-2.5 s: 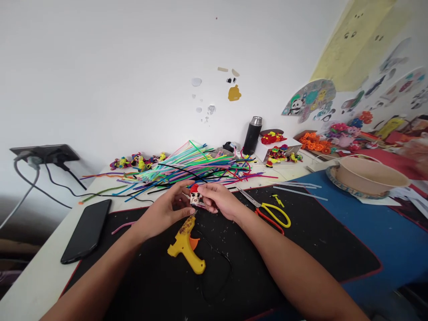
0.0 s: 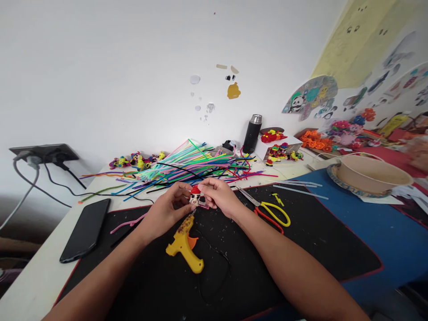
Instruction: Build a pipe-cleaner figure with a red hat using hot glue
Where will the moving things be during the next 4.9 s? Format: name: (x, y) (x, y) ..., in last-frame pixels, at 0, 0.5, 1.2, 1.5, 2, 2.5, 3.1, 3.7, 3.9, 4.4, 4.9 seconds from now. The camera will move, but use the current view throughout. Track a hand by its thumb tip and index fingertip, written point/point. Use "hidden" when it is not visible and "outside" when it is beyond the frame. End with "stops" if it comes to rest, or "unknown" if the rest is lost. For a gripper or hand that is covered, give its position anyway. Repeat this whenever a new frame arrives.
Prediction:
pipe-cleaner figure with red hat: (195, 195) (194, 195) (196, 194) (196, 194) (196, 194) (196, 194) (188, 186) stops
left hand: (196, 204)/(191, 193) (195, 204)/(191, 192) (195, 203)/(192, 193) (195, 203)/(192, 193) (195, 202)/(192, 192) (196, 203)/(193, 192) (191, 193)/(183, 183) (192, 194)/(185, 184) (192, 194)/(184, 184) (191, 196)/(186, 180) (190, 197)/(187, 183)
right hand: (197, 185)/(200, 189) (197, 185)/(200, 188) (200, 181)/(202, 186) (199, 183)/(201, 187) (200, 182)/(204, 187) (200, 181)/(204, 187) (197, 183)/(197, 190) (194, 187)/(192, 190) stops

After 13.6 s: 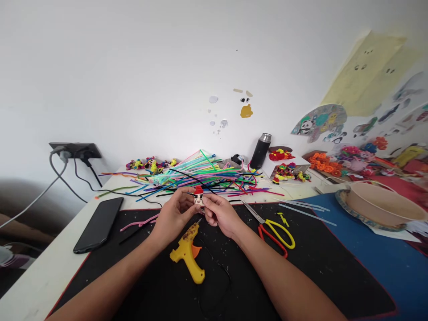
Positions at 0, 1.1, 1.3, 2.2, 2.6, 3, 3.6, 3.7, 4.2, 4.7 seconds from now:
pipe-cleaner figure with red hat: (199, 196) (205, 201) (205, 201) (205, 202) (203, 199) (198, 197) stops
left hand: (200, 205)/(195, 193) (204, 211)/(205, 198) (204, 211)/(206, 199) (205, 211)/(205, 198) (204, 208)/(202, 189) (201, 205)/(198, 189) stops
right hand: (203, 198)/(200, 201) (211, 191)/(211, 195) (211, 191)/(211, 196) (210, 191)/(211, 197) (212, 189)/(212, 196) (203, 197)/(203, 201) (202, 201)/(201, 201) stops

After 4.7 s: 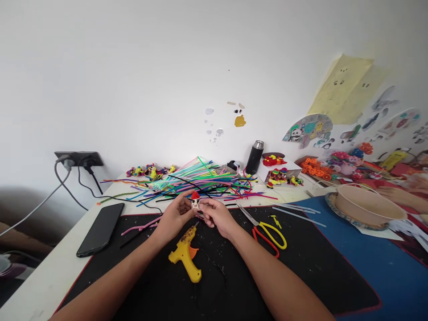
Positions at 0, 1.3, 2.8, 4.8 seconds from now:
pipe-cleaner figure with red hat: (195, 201) (191, 198) (174, 221) (173, 219)
left hand: (198, 208)/(196, 192) (194, 203)/(190, 187) (178, 226)/(176, 216) unknown

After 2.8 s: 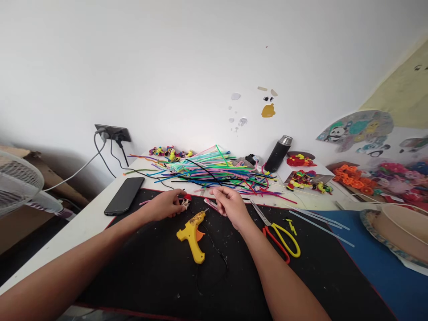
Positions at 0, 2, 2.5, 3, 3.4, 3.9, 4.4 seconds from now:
pipe-cleaner figure with red hat: (185, 202) (184, 200) (184, 200) (184, 200) (184, 200) (185, 201) (159, 182)
right hand: (213, 189)/(210, 195) (211, 191)/(211, 198) (210, 192)/(210, 199) (210, 192)/(209, 199) (209, 193)/(208, 199) (207, 196)/(206, 202) (206, 199)/(205, 204)

